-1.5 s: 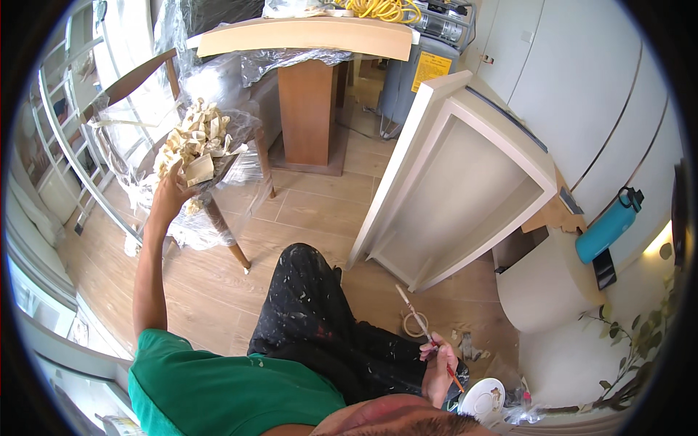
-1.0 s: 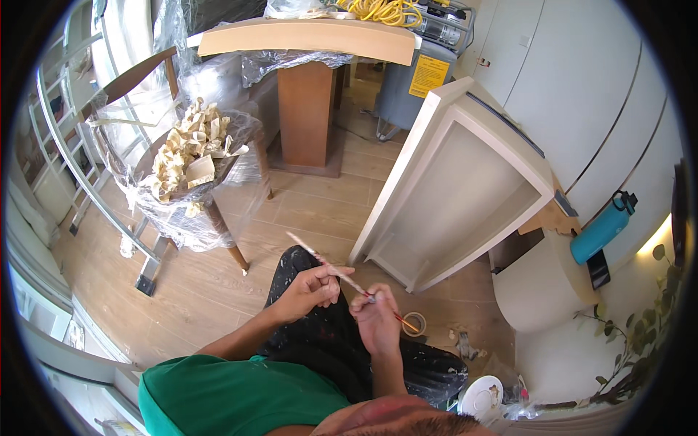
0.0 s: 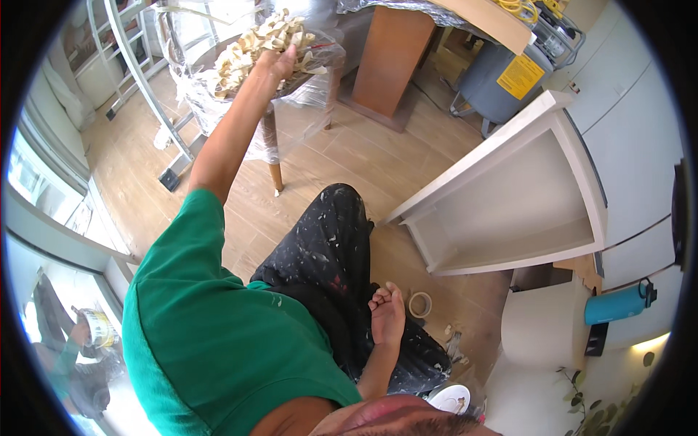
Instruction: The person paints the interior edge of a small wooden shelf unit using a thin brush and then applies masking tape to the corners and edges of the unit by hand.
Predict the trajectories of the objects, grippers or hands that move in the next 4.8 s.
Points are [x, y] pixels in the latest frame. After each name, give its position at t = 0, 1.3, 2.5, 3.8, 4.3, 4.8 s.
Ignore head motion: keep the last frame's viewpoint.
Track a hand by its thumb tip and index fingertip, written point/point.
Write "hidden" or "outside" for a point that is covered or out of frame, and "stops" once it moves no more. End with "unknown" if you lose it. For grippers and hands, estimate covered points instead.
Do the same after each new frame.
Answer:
strip of beige masking tape: hidden hidden [398, 233] [335, 204] stops
strip of beige masking tape: hidden hidden [451, 255] [451, 255] [442, 254] [446, 224]
left hand: [272, 48]/[282, 45] [320, 237]/[317, 200] [352, 244]/[363, 218] [344, 201]/[349, 191] stops
right hand: [398, 293]/[388, 284] [408, 249]/[402, 249] [390, 248]/[385, 255] [437, 244]/[433, 247] [435, 260]/[428, 260] [445, 224]/[442, 223]

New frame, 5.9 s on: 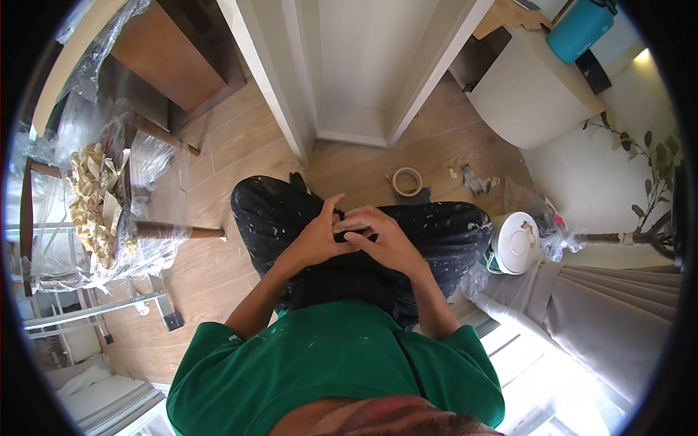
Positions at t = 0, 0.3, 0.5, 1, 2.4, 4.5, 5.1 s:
strip of beige masking tape: [336, 221] [346, 226] [352, 211] [427, 162] hidden hidden hidden
strip of beige masking tape: [341, 229] [348, 241] [355, 222] [437, 158] hidden hidden hidden
left hand: [354, 243]/[343, 196] [334, 219]/[336, 190] [328, 205]/[336, 186] [312, 214]/[297, 189] [121, 131]/[115, 130] [32, 175]/[32, 158] [74, 192]/[70, 166]
right hand: [352, 243]/[344, 220] [355, 226]/[354, 213] [350, 226]/[353, 202] [454, 154]/[461, 141] [467, 167]/[467, 166] [473, 166]/[478, 167] [110, 197]/[114, 152]

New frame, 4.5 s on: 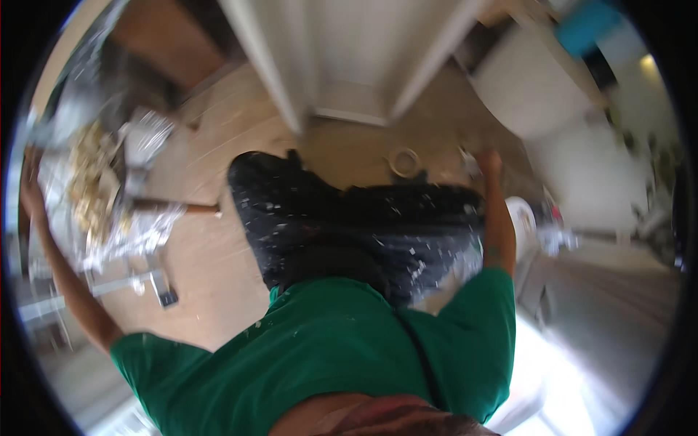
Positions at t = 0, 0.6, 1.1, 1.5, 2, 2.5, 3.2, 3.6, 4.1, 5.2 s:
thin red-handled paintbrush: hidden [71, 168] [79, 180] [117, 133] [112, 148] [113, 130] [184, 116] [441, 138] [407, 147] [365, 123]
left hand: [36, 160]/[36, 145] [78, 172]/[73, 148] [75, 191]/[46, 174] [123, 241]/[107, 237] [149, 253]/[135, 251] [151, 255]/[138, 253] [166, 247]/[155, 241] [215, 163]/[208, 150] [251, 64]/[251, 59] [239, 69]/[243, 64]
right hand: [476, 153]/[481, 154] [111, 175]/[117, 132] [78, 129]/[83, 144] [130, 82]/[133, 84] [103, 123]/[110, 117] [106, 97]/[112, 92] [272, 59]/[243, 73] [466, 190]/[457, 183] [414, 147]/[408, 143] [366, 120]/[365, 119]

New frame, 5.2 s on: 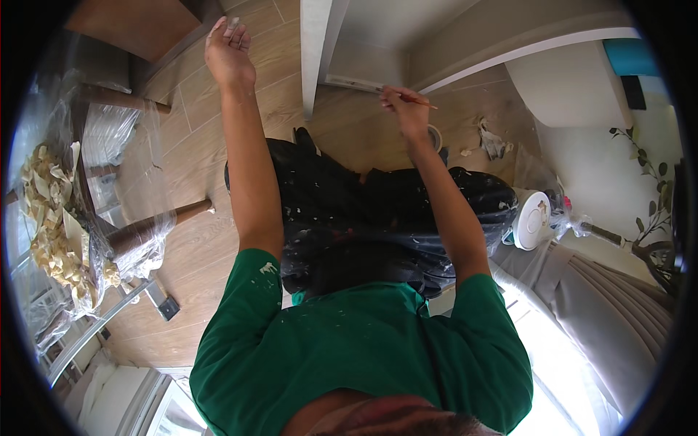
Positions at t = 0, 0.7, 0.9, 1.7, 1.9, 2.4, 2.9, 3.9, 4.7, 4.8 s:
thin red-handled paintbrush: [384, 93] [379, 90] [379, 92] [378, 93] [382, 94] [387, 94] [380, 91] [411, 95] [391, 86] [395, 88]
right hand: [386, 90]/[384, 87] [381, 90]/[379, 87] [382, 92]/[379, 89] [380, 92]/[377, 88] [383, 93]/[380, 90] [390, 92]/[387, 90] [382, 89]/[380, 87] [413, 92]/[409, 89] [397, 80]/[394, 83] [401, 83]/[398, 85]

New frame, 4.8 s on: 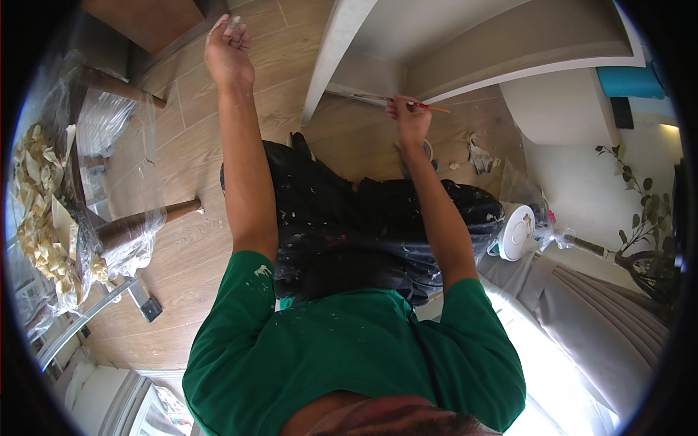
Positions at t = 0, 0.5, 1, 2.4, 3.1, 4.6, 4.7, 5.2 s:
thin red-handled paintbrush: [392, 100] [392, 97] [396, 100] [388, 95] [394, 102] [379, 98] [380, 98] [435, 119]
left hand: [220, 24]/[226, 17] [220, 23]/[227, 17] [220, 24]/[225, 18] [218, 25]/[223, 18] [216, 26]/[224, 18] [215, 27]/[223, 19] [215, 27]/[222, 19] [193, 34]/[206, 22]
right hand: [398, 96]/[394, 97] [396, 93]/[393, 94] [400, 95]/[397, 96] [389, 90]/[388, 92] [399, 98]/[397, 100] [378, 94]/[377, 97] [380, 94]/[378, 96] [448, 123]/[444, 120]

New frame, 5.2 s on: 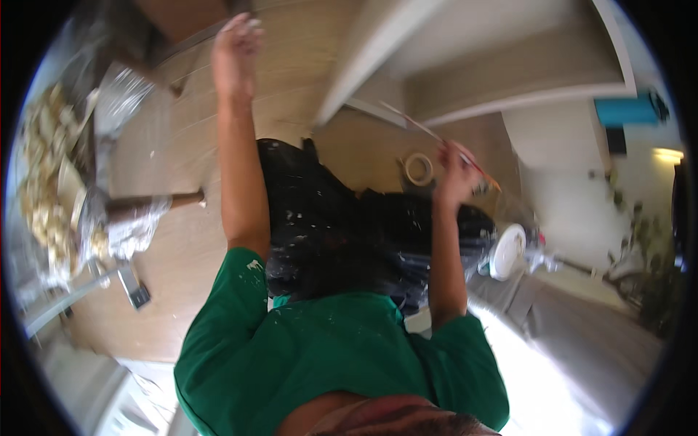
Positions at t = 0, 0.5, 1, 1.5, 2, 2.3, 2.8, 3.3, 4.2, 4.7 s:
thin red-handled paintbrush: [442, 141] [116, 73] [57, 108] [65, 88] [492, 190] [485, 192] [436, 153] [415, 128] stops
left hand: [232, 25]/[245, 17] [251, 190]/[236, 179] [254, 185]/[240, 172] [252, 185]/[237, 173] [208, 133]/[202, 122] [271, 3]/outside [279, 23]/[279, 20] [270, 19]/[273, 15] [263, 21]/[266, 16] [261, 21]/[263, 16]
right hand: [454, 145]/[450, 143] [129, 30]/[145, 16] [50, 114]/[56, 105] [57, 90]/[65, 74] [521, 228]/[512, 212] [500, 213]/[497, 205] [432, 147]/[431, 145] [415, 126]/[412, 126] stops

